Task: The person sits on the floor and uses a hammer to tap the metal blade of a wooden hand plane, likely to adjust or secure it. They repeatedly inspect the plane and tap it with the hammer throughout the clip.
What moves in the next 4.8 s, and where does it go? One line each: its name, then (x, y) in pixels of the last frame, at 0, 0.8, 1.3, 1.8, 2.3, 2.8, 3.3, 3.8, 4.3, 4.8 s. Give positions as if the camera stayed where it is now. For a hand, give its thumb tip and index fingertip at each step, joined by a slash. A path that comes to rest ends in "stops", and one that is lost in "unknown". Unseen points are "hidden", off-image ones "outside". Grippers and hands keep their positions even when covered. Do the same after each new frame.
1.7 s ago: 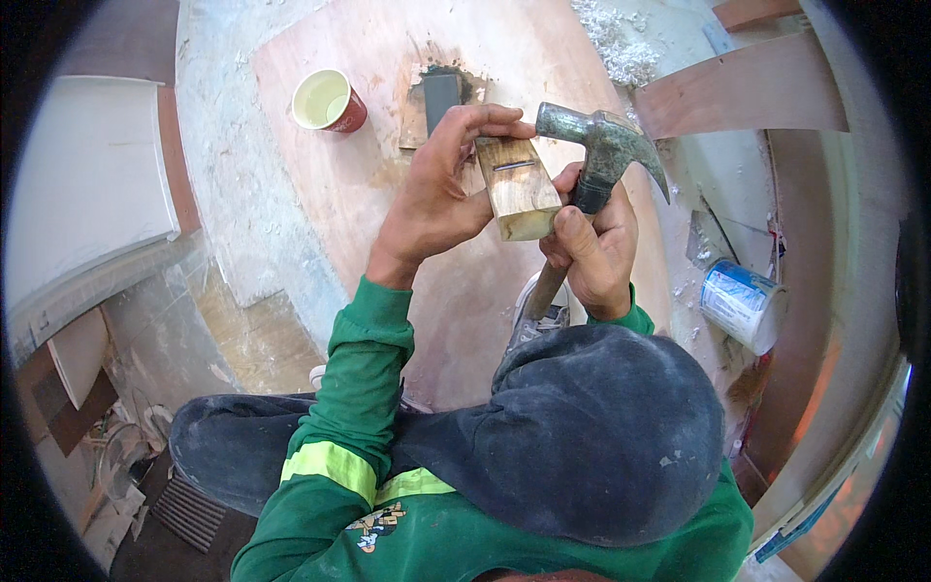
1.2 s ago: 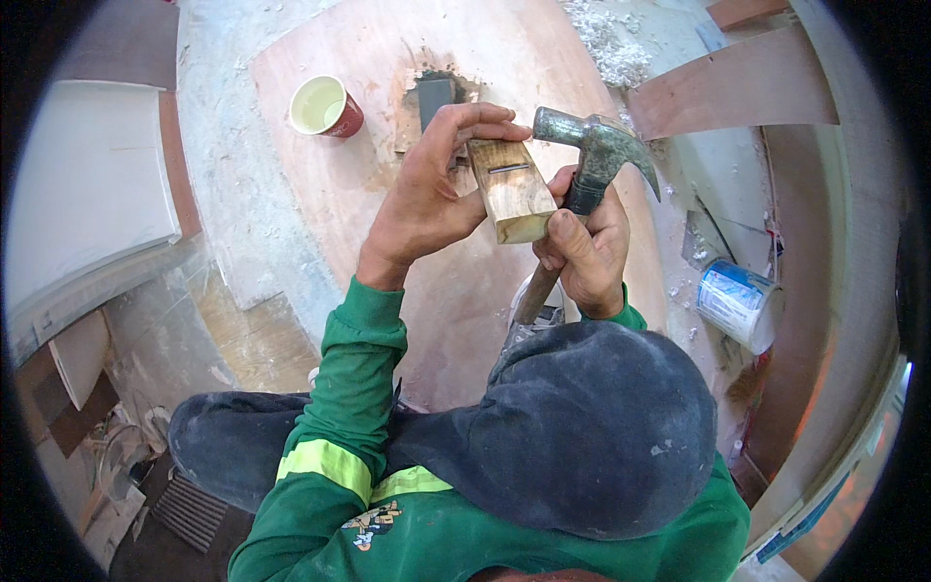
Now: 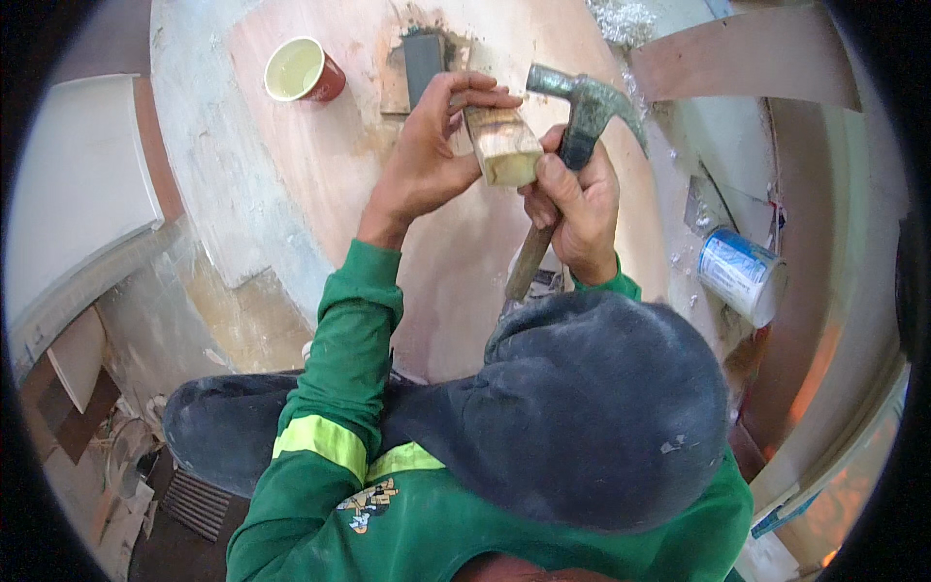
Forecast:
wooden hand plane: (502, 143) (432, 103) outside outside hidden (818, 53) hidden hidden hidden hidden
claw hammer: (577, 145) (563, 131) (527, 153) (520, 153) (528, 153) (524, 168) stops
left hand: (509, 154)/(493, 85) (453, 110)/(415, 43) outside outside unknown
right hand: (546, 158)/(546, 141) (540, 139)/(549, 132) (520, 174)/(536, 152) (517, 169)/(532, 152) (542, 155)/(583, 129) unknown

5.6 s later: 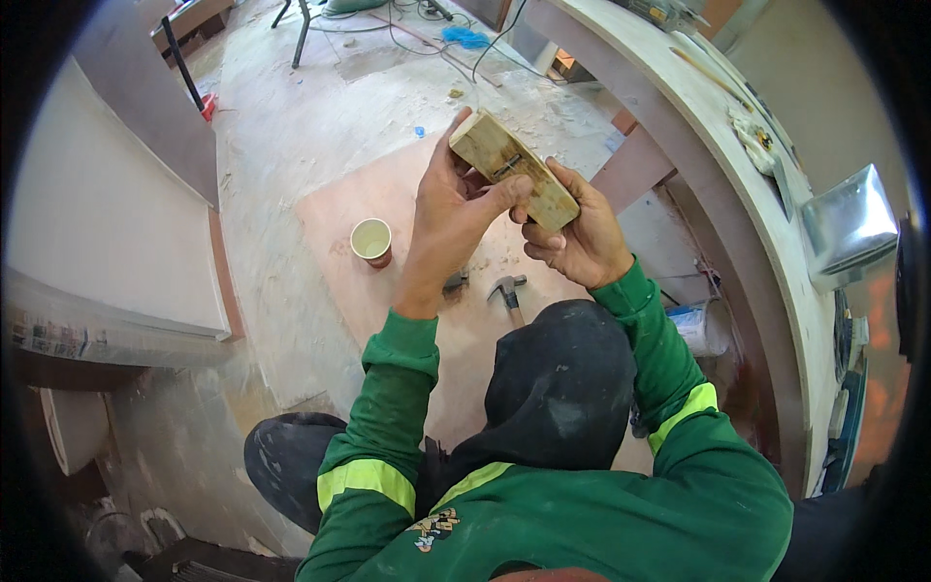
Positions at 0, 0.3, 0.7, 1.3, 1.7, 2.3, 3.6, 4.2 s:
wooden hand plane: (514, 167) (510, 172) (514, 167) (517, 165) (497, 188) (509, 216) (539, 250) (550, 258)
left hand: (527, 182)/(483, 125) (477, 150)/(441, 118) (492, 172)/(490, 149) (427, 150)/(422, 151) (489, 209)/(460, 125) (529, 247)/(484, 201) (529, 262)/(516, 233) (537, 268)/(526, 239)
right hand: (558, 163)/(516, 178) (550, 168)/(507, 178) (554, 166)/(514, 170) (557, 164)/(514, 173) (540, 175)/(500, 209) (538, 176)/(521, 189) (530, 198)/(509, 212) (535, 218)/(514, 233)

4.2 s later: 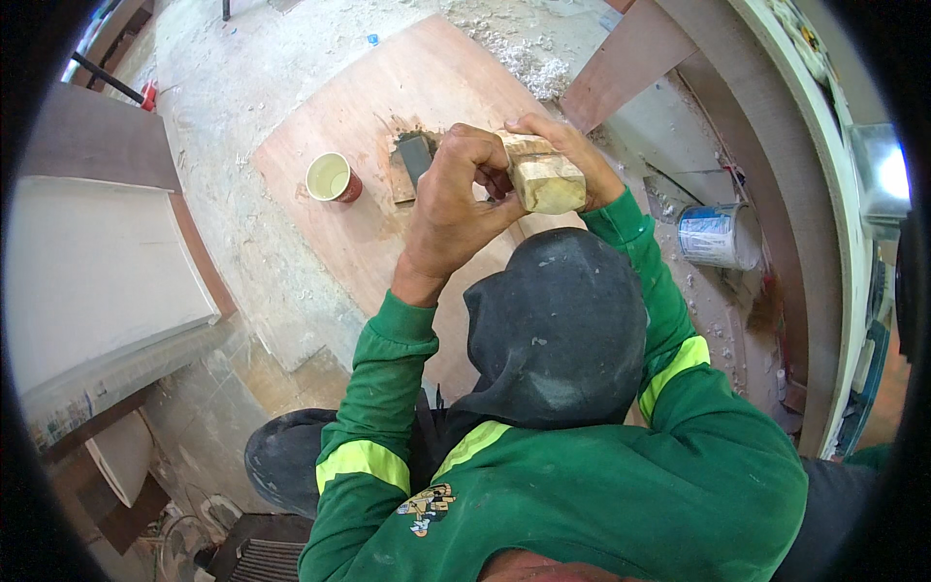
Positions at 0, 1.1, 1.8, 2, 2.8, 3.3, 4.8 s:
wooden hand plane: (541, 173) (549, 191) (545, 196) (541, 191) (489, 234) (493, 233) (499, 230)
left hand: (525, 189)/(501, 156) (538, 208)/(509, 173) (548, 213)/(522, 169) (539, 207)/(528, 164) (501, 251)/(477, 219) (503, 250)/(476, 217) (509, 249)/(477, 210)
right hand: (516, 119)/(491, 142) (527, 144)/(506, 161) (529, 150)/(517, 169) (521, 151)/(507, 171) (478, 206)/(470, 223) stops

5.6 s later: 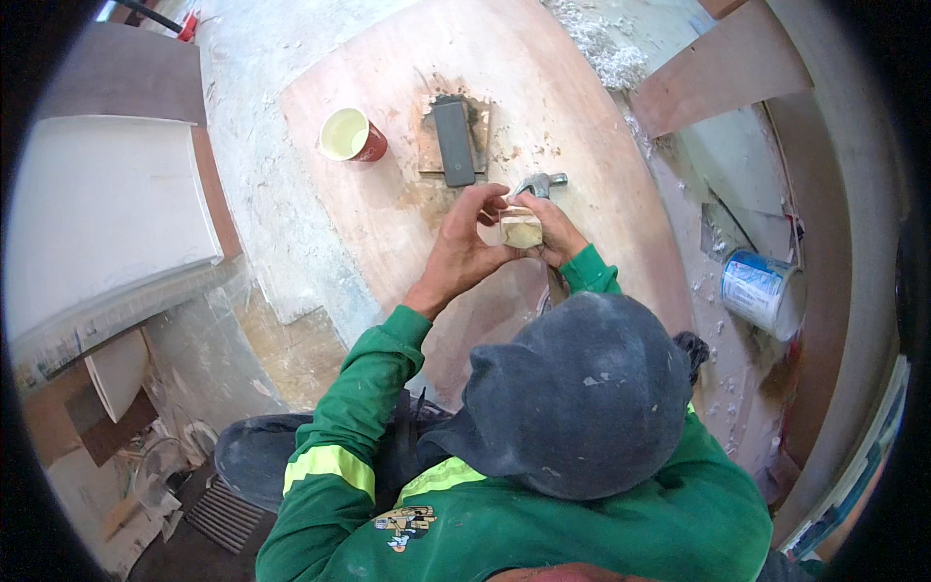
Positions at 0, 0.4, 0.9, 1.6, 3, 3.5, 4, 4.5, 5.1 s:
wooden hand plane: (521, 227) (441, 188) (416, 150) (357, 137) (325, 156) (215, 82) outside outside (278, 28)
claw hammer: (541, 191) (537, 194) (545, 207) (544, 209) (554, 358) stops
left hand: (526, 247)/(506, 194) (416, 150)/(425, 139) (322, 128)/(378, 79) (242, 116)/(292, 58) (161, 138)/(207, 44) (67, 125)/outside (186, 43)/outside (194, 59)/(272, 18) (260, 44)/(296, 7)
right hand: (516, 191)/(499, 208) (524, 198)/(539, 196) (536, 220)/(558, 207) (539, 218)/(558, 206) (424, 160)/(413, 181) (259, 101)/(279, 152) (254, 3)/(282, 78) (252, 29)/(273, 94) (388, 78)/(389, 126)

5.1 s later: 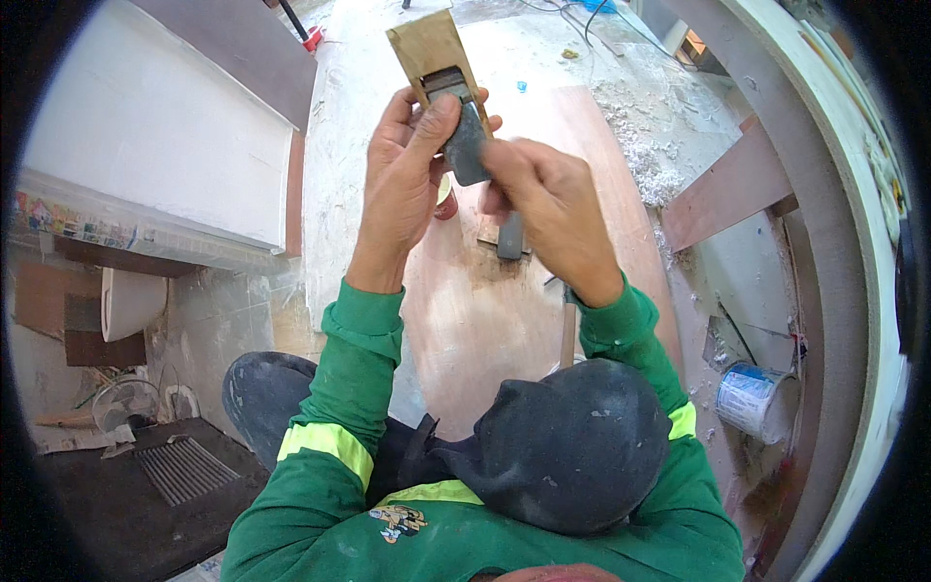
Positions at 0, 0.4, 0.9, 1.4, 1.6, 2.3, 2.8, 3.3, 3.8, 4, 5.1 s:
wooden hand plane: (444, 90) (440, 121) (555, 182) (568, 205) (544, 278) (788, 79) outside (737, 24) (848, 200) (814, 119) (843, 274)
left hand: (437, 96)/(453, 80) (439, 121)/(445, 105) (565, 195)/(554, 171) (570, 215)/(556, 182) (572, 253)/(572, 215) (548, 168)/(579, 163) (559, 162)/(583, 152) (556, 169)/(576, 150) (547, 169)/(570, 149) (567, 179)/(590, 154) (578, 190)/(598, 167)
right hand: (501, 148)/(488, 180) (559, 345)/(583, 330) (553, 270)/(603, 218) (552, 279)/(606, 197) (584, 293)/(580, 224) (806, 131)/(821, 75) (704, 0)/outside (768, 69)/(778, 28) (851, 257)/(879, 203) (824, 173)/(846, 124) (830, 320)/(877, 275)

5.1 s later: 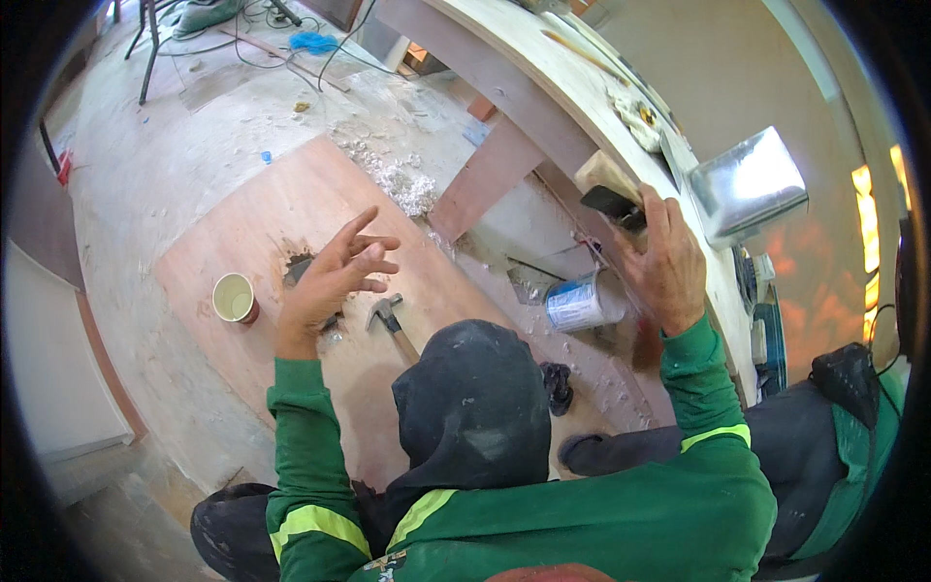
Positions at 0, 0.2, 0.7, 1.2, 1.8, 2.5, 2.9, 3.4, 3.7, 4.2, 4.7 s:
wooden hand plane: (612, 196) (552, 218) (462, 230) (398, 232) (408, 225) (403, 272) (385, 264) (386, 275) (381, 281) (377, 287) (360, 375)
left hand: (382, 242)/(380, 213) (421, 243)/(423, 218) (378, 220)/(397, 193) (342, 219)/(355, 186) (401, 229)/(369, 192) (365, 242)/(367, 227) (372, 245)/(360, 231) (370, 251)/(357, 241) (364, 260)/(348, 251) (357, 268)/(347, 260) (365, 355)/(353, 343)
right hand: (617, 228)/(642, 184) (571, 239)/(548, 229) (472, 247)/(456, 239) (427, 283)/(445, 209) (413, 278)/(426, 237) (424, 260)/(386, 294) (394, 279)/(395, 277) (415, 270)/(410, 266) (404, 285)/(399, 276) (411, 284)/(398, 281) (397, 346)/(402, 329)

